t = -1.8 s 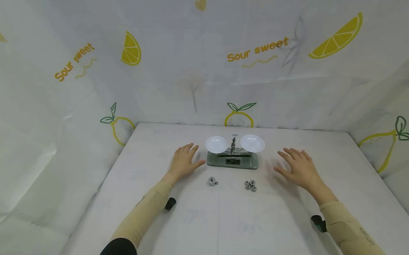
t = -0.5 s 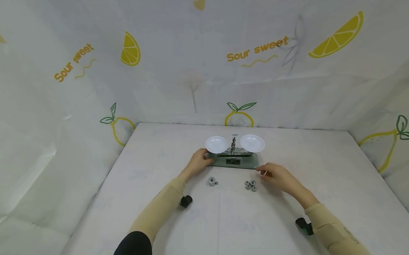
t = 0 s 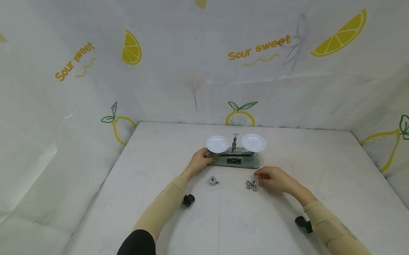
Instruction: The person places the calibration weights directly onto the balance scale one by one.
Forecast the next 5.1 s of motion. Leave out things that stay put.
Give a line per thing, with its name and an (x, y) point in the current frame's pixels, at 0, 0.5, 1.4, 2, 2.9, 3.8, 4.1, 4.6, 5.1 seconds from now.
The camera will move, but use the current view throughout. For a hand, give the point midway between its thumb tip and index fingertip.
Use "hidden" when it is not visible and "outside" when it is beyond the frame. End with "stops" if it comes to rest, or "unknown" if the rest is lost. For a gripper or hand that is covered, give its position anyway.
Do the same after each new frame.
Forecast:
medium silver calibration weight: (254, 182) (254, 182) (254, 181) (258, 170) (259, 152) (250, 138) (249, 138) (248, 138) (246, 142)
right hand: (262, 180) (259, 184) (260, 184) (264, 173) (264, 156) (256, 138) stops

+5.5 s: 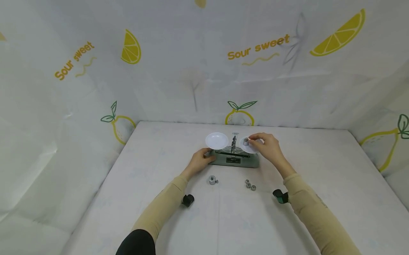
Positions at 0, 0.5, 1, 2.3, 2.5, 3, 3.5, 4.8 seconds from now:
small silver calibration weight: (254, 188) (254, 188) (254, 188) (254, 188) (253, 188) (254, 187) (255, 179) (256, 154)
right hand: (255, 140) (258, 147) (258, 162) (260, 191) (259, 191) (259, 190) (260, 182) (262, 156)

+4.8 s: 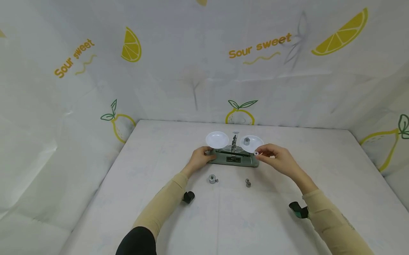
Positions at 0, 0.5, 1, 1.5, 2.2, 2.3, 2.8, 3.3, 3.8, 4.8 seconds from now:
small silver calibration weight: (256, 154) (255, 144) (252, 141) stops
right hand: (262, 156) (261, 145) (259, 142) (258, 140) (262, 148) (261, 152) (254, 170) (254, 182) (253, 186) (254, 187)

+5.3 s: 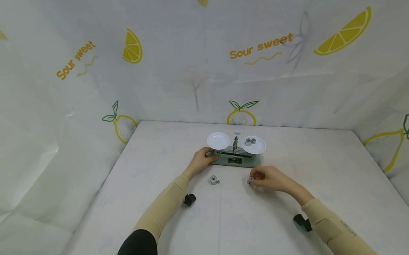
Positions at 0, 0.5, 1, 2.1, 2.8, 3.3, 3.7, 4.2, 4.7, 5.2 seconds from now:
small silver calibration weight: (251, 180) (253, 169) (258, 156) (258, 143) stops
right hand: (257, 182) (258, 171) (264, 159) (264, 143) (264, 144) (265, 144) (268, 149) (260, 166) (255, 177) (254, 182)

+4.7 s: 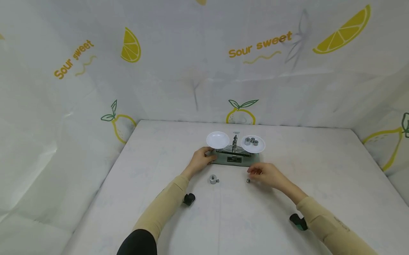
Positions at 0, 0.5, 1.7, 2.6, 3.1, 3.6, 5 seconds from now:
tiny silver calibration weight: (248, 181) (248, 181) (249, 178) (257, 150) (254, 145) (251, 145) (250, 145)
right hand: (255, 176) (253, 182) (254, 180) (263, 152) (261, 146) (258, 147) (276, 136)

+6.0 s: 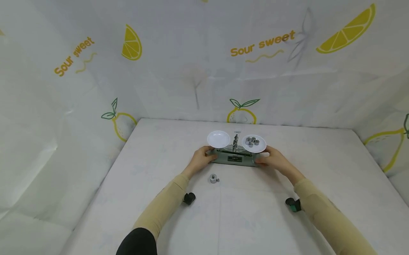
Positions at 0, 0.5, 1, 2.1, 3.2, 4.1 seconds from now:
large silver calibration weight: (213, 178) (213, 178) (213, 178) (213, 178) (211, 172) (216, 156)
left hand: (220, 153) (220, 153) (221, 153) (219, 180) (217, 175) (223, 157)

